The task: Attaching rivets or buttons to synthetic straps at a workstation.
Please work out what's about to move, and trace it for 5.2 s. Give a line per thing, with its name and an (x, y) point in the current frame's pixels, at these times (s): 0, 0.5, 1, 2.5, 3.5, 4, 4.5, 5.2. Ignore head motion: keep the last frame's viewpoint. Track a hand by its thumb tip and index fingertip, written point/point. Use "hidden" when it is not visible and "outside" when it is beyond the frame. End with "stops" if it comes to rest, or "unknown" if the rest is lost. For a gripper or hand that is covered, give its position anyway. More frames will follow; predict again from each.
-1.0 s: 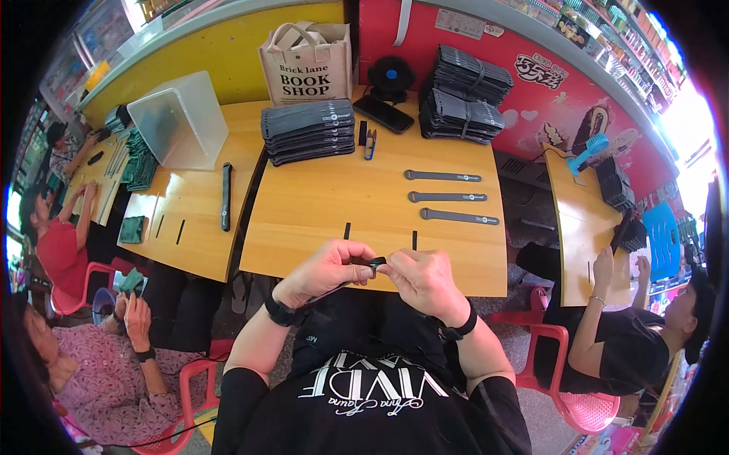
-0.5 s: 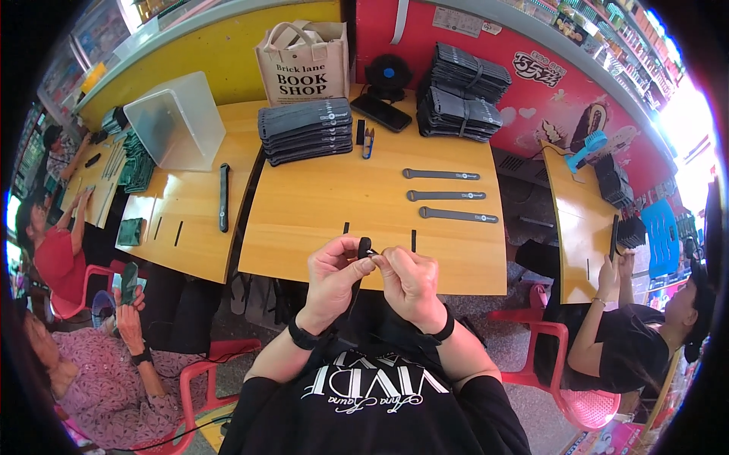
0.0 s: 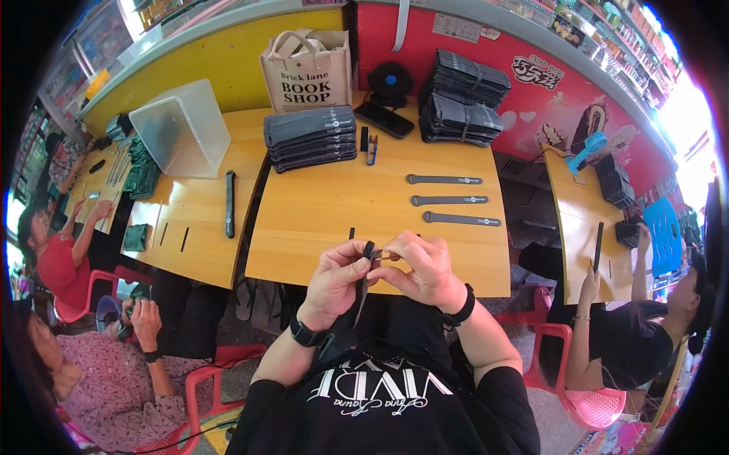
bunch of dark gray straps: (363, 282) (358, 289) (258, 244) (369, 193) (372, 186) (376, 175) (368, 208) (344, 279)
gray strap with logo: hidden hidden (407, 303) (470, 243) (467, 231) (469, 223) stops
gray strap with logo: (461, 218) (461, 218) (461, 218) (461, 218) (460, 211) (461, 199) stops
left hand: (365, 261)/(372, 252) (360, 268)/(370, 261) (216, 212)/(223, 207) (411, 204)/(431, 185) (424, 198)/(428, 180) (429, 183)/(433, 167) (395, 210)/(399, 189) (359, 237)/(371, 239)
right hand: (375, 272)/(391, 254) (374, 280)/(381, 281) (425, 340)/(443, 343) (477, 266)/(468, 246) (474, 244)/(464, 226) (477, 230)/(465, 213) (464, 230)/(452, 212) (442, 236)/(434, 223)

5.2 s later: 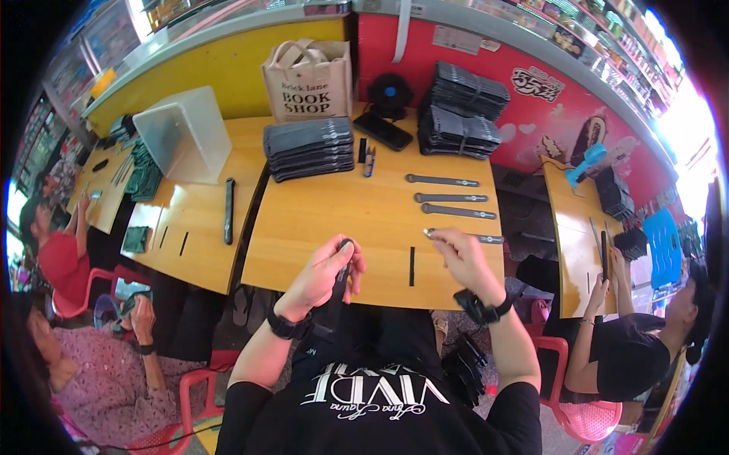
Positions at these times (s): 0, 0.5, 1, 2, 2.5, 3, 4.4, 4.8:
bunch of dark gray straps: (337, 287) (339, 293) (341, 293) (348, 291) (353, 269) (363, 278) (340, 311) (214, 265)
left hand: (352, 246)/(365, 249) (335, 257)/(350, 260) (338, 258)/(353, 261) (345, 258)/(358, 262) (358, 269)/(357, 277) (360, 284)/(359, 278) (322, 254)/(333, 266) (176, 224)/(184, 228)
right hand: (436, 246)/(428, 233) (367, 283)/(360, 273) (369, 280)/(361, 267) (377, 283)/(367, 272) (388, 284)/(376, 269) (376, 290)/(378, 286) (356, 304)/(365, 309) (454, 343)/(464, 341)

